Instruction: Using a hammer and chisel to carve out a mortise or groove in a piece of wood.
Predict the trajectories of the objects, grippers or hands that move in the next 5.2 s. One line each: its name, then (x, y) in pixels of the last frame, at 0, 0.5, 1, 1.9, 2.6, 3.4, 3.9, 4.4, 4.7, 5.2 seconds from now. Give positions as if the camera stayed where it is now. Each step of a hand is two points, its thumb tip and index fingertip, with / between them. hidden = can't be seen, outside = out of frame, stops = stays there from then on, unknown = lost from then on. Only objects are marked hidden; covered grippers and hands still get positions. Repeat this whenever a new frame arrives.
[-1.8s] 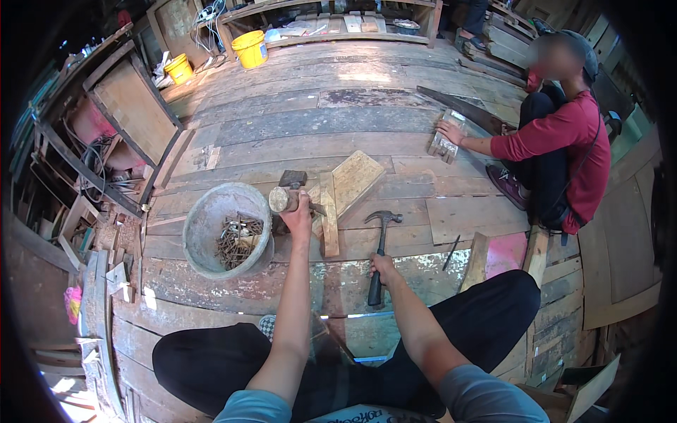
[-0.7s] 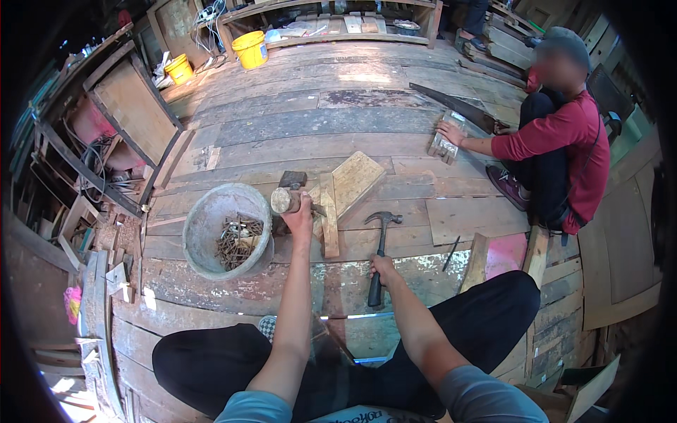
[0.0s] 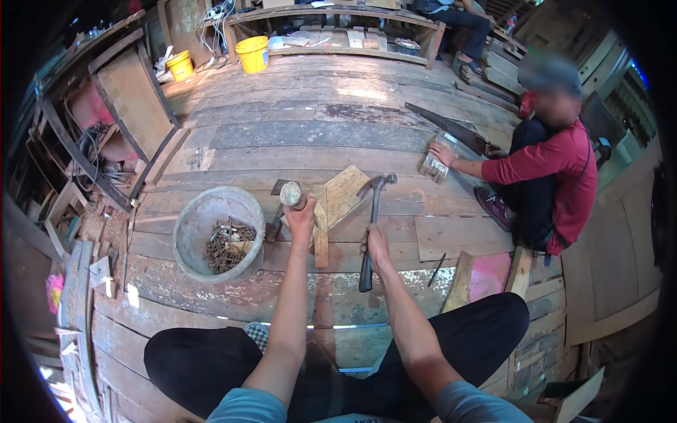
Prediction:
claw hammer with black grip: (373, 220) (373, 193) (356, 184) (350, 185) (342, 190) (337, 193) (334, 194) (340, 187) (340, 185) (363, 177)
wooden-handled chisel: (300, 206) (306, 198) (311, 197) (314, 196) (311, 195) (309, 195) (308, 195) (312, 194) (314, 193) (324, 193)
left hand: (313, 197)/(306, 195) (318, 190)/(313, 189) (324, 193)/(321, 194) (330, 194)/(319, 186) (324, 189)/(318, 188) (320, 188)/(316, 192) (321, 189)/(316, 189) (326, 191)/(316, 186) (329, 191)/(321, 187) (337, 192)/(329, 182)
right hand: (367, 228)/(366, 233) (363, 208)/(367, 203) (346, 199)/(350, 197) (343, 200)/(345, 195) (337, 207)/(337, 199) unknown

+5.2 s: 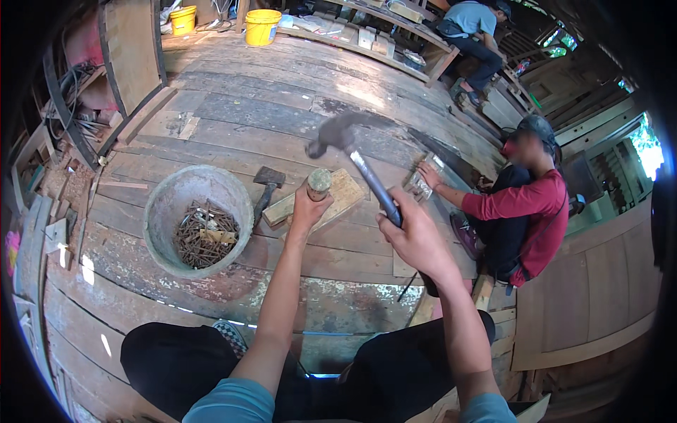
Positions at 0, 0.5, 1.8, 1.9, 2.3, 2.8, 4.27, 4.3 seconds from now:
claw hammer with black grip: (383, 196) (419, 185) (402, 177) (365, 216) (399, 195) (365, 237) (340, 304) (341, 303)
wooden-handled chisel: (316, 194) (318, 192) (315, 192) (308, 189) (301, 190) (295, 196) (278, 203) (278, 202)
left hand: (331, 196)/(323, 183) (333, 196)/(325, 179) (330, 187)/(325, 187) (319, 186)/(313, 184) (314, 184)/(309, 184) (303, 185)/(299, 190) (288, 195)/(287, 198) (289, 196)/(287, 199)
right hand: (383, 217)/(386, 207) (405, 207)/(403, 197) (390, 214)/(391, 209) (368, 231)/(369, 227) (399, 219)/(396, 214) (354, 244)/(355, 244) (329, 300)/(332, 301) (328, 300)/(331, 302)

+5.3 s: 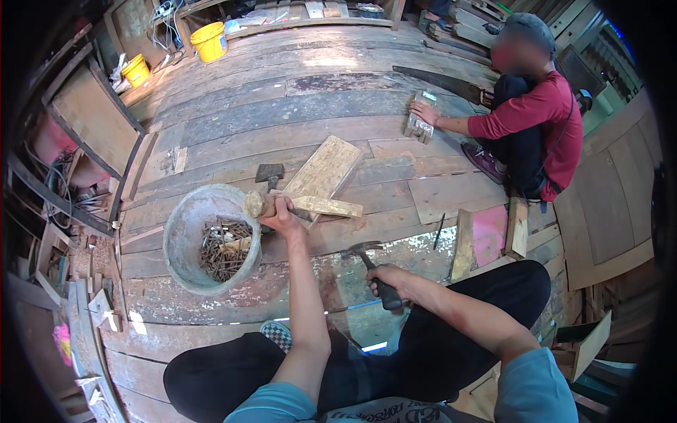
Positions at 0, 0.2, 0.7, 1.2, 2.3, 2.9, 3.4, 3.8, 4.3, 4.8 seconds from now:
wooden-handled chisel: (279, 208) (275, 206) (283, 186) (290, 190) (298, 191) (278, 191) (290, 181) (279, 187) (271, 192) (284, 204)
narrow wooden strip: (319, 205) (320, 204) (323, 204) (324, 204) (324, 205) (318, 209) (326, 208) (325, 208) (322, 204) (305, 189)
left hand: (279, 196)/(280, 202) (275, 192)/(276, 198) (285, 175)/(283, 175) (293, 178)/(290, 179) (304, 178)/(300, 178) (284, 177)/(279, 178) (295, 166)/(293, 169) (283, 169)/(281, 174) (271, 173)/(268, 178) (296, 199)/(287, 194)
right hand: (366, 276)/(368, 277) (365, 278)/(368, 278) (364, 279)/(367, 278) (364, 278)/(366, 280) (364, 280)/(365, 280) (366, 280)/(367, 281) (365, 280)/(366, 277) (364, 279)/(366, 278) (383, 279)/(388, 272) (333, 216)/(329, 197)

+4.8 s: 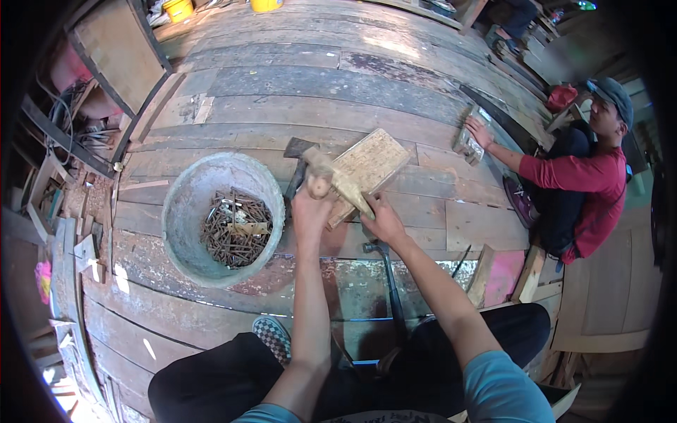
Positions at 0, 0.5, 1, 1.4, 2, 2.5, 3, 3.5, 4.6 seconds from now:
claw hammer with black grip: (391, 288) (391, 288) (391, 288) (390, 284) (438, 281) (446, 277) (431, 274) (429, 275) (424, 276)
wooden-handled chisel: (314, 196) (318, 241) (307, 236) (320, 231) (323, 178) (340, 172) stops
narrow wooden strip: (338, 182) (344, 185) (347, 199) stops
wide wooden block: (359, 174) (349, 174) (356, 194) stops
left hand: (330, 195)/(319, 184) (346, 215)/(328, 210) (328, 227)/(319, 219) (342, 230)/(334, 232) (340, 157)/(335, 165) (351, 152)/(347, 160) stops
right hand: (361, 219)/(363, 197) (380, 164)/(399, 148) (398, 202)/(416, 196) (380, 277)/(389, 272) (421, 273)/(421, 271) (424, 270)/(425, 269) (412, 272)/(411, 267) (410, 274)/(410, 268) (405, 276)/(406, 271)

